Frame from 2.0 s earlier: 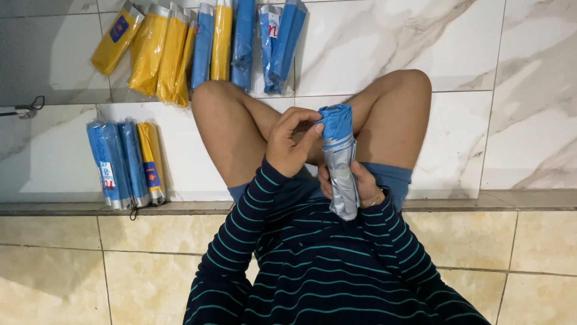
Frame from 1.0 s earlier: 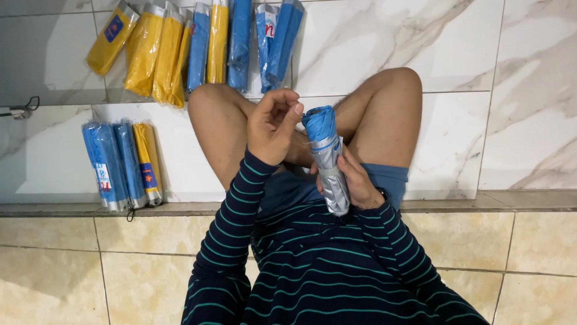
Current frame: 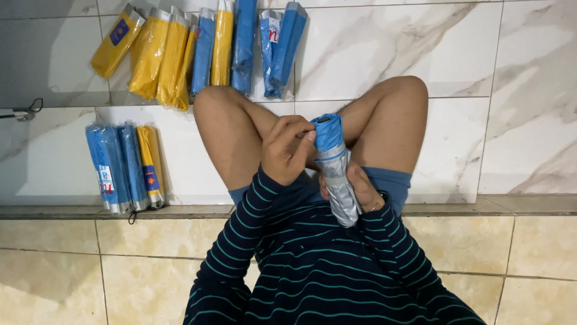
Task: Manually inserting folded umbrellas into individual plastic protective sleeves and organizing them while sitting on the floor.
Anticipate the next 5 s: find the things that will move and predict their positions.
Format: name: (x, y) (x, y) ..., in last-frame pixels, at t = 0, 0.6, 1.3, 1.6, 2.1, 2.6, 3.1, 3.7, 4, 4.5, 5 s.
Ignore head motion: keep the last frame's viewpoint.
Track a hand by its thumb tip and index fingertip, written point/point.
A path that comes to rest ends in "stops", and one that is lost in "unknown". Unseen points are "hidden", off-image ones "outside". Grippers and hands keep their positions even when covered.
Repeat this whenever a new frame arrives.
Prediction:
blue and silver folded umbrella: (335, 169) (328, 167) (310, 146) (311, 139) (296, 136) (307, 134) (339, 112) (336, 42) (337, 48) (338, 53) (336, 46)
blue fabric umbrella sleeve: (288, 47) (288, 47) (288, 47) (288, 47) (288, 47) (288, 47) (288, 47) (288, 47) (288, 47) (288, 47) (290, 32)
clear printed plastic wrapper: (288, 49) (288, 49) (288, 49) (288, 49) (288, 49) (288, 49) (288, 49) (288, 49) (288, 49) (288, 49) (290, 32)
left hand: (311, 129)/(314, 124) (292, 114)/(291, 113) (321, 130)/(295, 106) (334, 149)/(299, 115) (311, 133)/(298, 113) (328, 135)/(315, 111) (343, 120)/(325, 89) (346, 36)/(327, 28) (348, 42)/(329, 39) (345, 55)/(333, 48) (291, 62)/(284, 28)
right hand: (352, 166)/(322, 182) (340, 167)/(317, 158) (305, 183)/(309, 157) (307, 175)/(305, 160) (302, 180)/(311, 146) (311, 171)/(315, 134) (330, 127)/(335, 112) (329, 36)/(334, 39) (327, 43)/(333, 46) (333, 58)/(350, 51) (327, 50)/(343, 35)

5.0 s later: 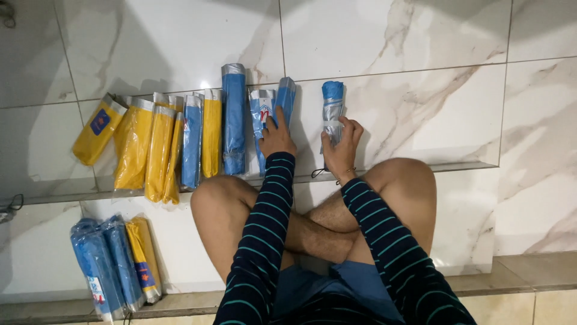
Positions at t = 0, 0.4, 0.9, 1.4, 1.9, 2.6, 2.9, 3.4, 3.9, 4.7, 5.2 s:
blue fabric umbrella sleeve: (283, 110) (330, 163) (331, 224) (317, 204) (295, 196) (312, 209) (344, 241) (356, 242) (328, 212) (315, 180) (316, 180)
clear printed plastic wrapper: (283, 112) (327, 162) (327, 216) (314, 194) (291, 183) (276, 157) (262, 141) (287, 122) (293, 111) stops
small white paper tag: hidden hidden hidden (319, 202) (295, 196) (314, 206) (351, 236) hidden hidden hidden hidden
left hand: (287, 139)/(277, 108) (304, 176)/(316, 166) (304, 204)/(311, 207) (295, 195)/(296, 175) (314, 207)/(298, 186) (284, 161)/(270, 149) (284, 147)/(271, 140) (287, 143)/(254, 128) (341, 235)/(323, 212) (314, 197)/(318, 188) (320, 205)/(324, 194)
right hand: (325, 133)/(340, 118) (357, 183)/(389, 165) (335, 244)/(343, 247) (300, 255)/(320, 264) (308, 240)/(312, 242) (327, 263)/(340, 276) (366, 267)/(366, 271) (371, 263)/(370, 267) (325, 233)/(329, 233) (332, 202)/(337, 206) (335, 201)/(337, 202)

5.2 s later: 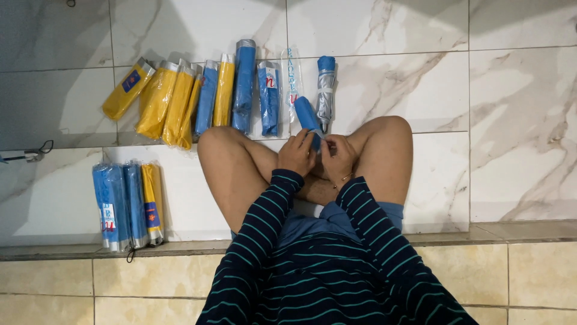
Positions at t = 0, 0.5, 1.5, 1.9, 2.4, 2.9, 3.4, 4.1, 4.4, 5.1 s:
blue and silver folded umbrella: (325, 92) (325, 92) (333, 87) (351, 113) (334, 184) (331, 195) (331, 192) stops
blue fabric umbrella sleeve: (308, 120) (306, 117) (308, 104) (306, 107) (306, 120) (310, 121) (300, 119) (300, 124) (303, 124) (306, 135)
left hand: (311, 147)/(314, 133) (314, 143)/(318, 137) (307, 127)/(311, 118) (308, 129)/(311, 117) (307, 142)/(308, 128) (314, 150)/(310, 136) (316, 155)/(313, 139) (310, 160)/(320, 142) (311, 159)/(321, 142) (304, 155)/(310, 133)
right hand: (323, 140)/(325, 139) (324, 132)/(325, 134) (324, 91)/(341, 85) (362, 97)/(342, 110) (336, 173)/(323, 176) (327, 161)/(311, 184) (330, 163)/(315, 181) (327, 158)/(325, 143) stops

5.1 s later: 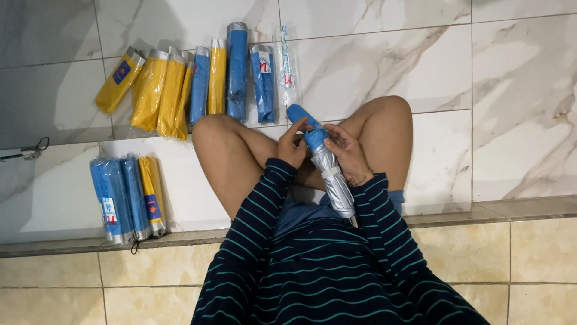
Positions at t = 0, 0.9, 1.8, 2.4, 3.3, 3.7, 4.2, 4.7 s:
blue and silver folded umbrella: (331, 173) (329, 174) (328, 171) (312, 168) (310, 165) (306, 161) (305, 153) (304, 149)
blue fabric umbrella sleeve: (302, 118) (306, 115) (303, 98) (291, 97) (282, 91) (278, 85) (272, 83) (270, 84)
left hand: (302, 139)/(306, 116) (310, 135)/(312, 126) (293, 118)/(288, 118) (299, 120)/(290, 112) (305, 127)/(305, 125) (305, 122)/(303, 121) (300, 119)/(299, 120) (298, 118)/(298, 119)
right hand: (320, 140)/(323, 124) (320, 138)/(323, 130) (323, 135)/(324, 127) (305, 170)/(315, 147) (307, 163)/(309, 148) (297, 178)/(301, 160) (301, 172)/(303, 153) (305, 168)/(308, 151)

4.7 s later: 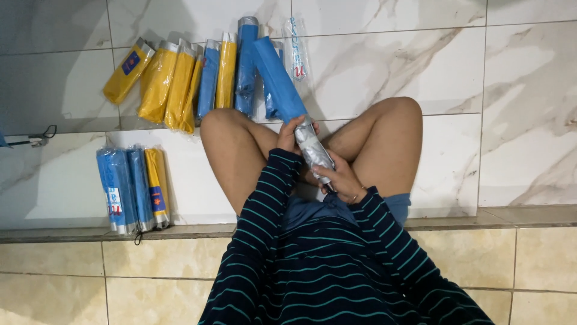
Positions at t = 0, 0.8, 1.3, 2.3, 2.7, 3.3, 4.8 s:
blue fabric umbrella sleeve: (279, 81) (276, 84) (283, 84) (287, 87) (293, 89) (313, 94) (289, 124)
left hand: (306, 117)/(306, 118) (306, 119)/(303, 118) (314, 122)/(311, 119) (323, 125)/(315, 117) (327, 129)/(318, 120) (335, 136)/(313, 120) (306, 116)/(292, 107)
right hand: (312, 167)/(314, 150) (304, 168)/(321, 143) (312, 159)/(314, 148) (319, 149)/(321, 145) (326, 144)/(323, 144) (332, 140)/(327, 143) (317, 155)/(320, 175)

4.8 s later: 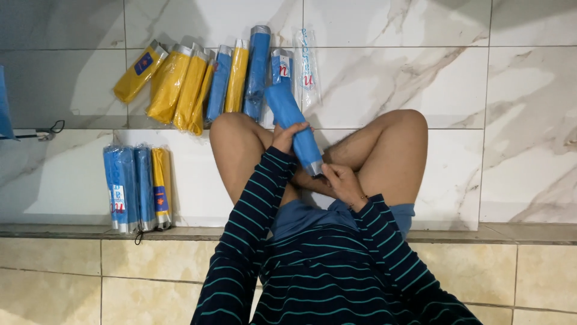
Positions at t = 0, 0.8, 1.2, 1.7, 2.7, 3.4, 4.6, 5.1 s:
blue and silver folded umbrella: hidden (326, 202) (341, 191) (342, 150) (356, 156) (345, 165) (336, 161) (340, 162)
blue fabric umbrella sleeve: (296, 130) (336, 162) (348, 150) (355, 112) (354, 116) (343, 121) (334, 115) (322, 118)
left hand: (314, 123)/(300, 113) (332, 148)/(319, 127) (328, 106)/(317, 105) (337, 136)/(336, 130) (334, 131)/(330, 116) (321, 124)/(326, 120) (325, 111)/(319, 106) (333, 107)/(323, 105)
right hand: (322, 161)/(324, 182) (337, 134)/(329, 142) (355, 129)/(340, 137) (363, 93)/(346, 98) (363, 103)/(344, 109) (347, 105)/(337, 114) (333, 116)/(335, 107) (321, 113)/(320, 106)

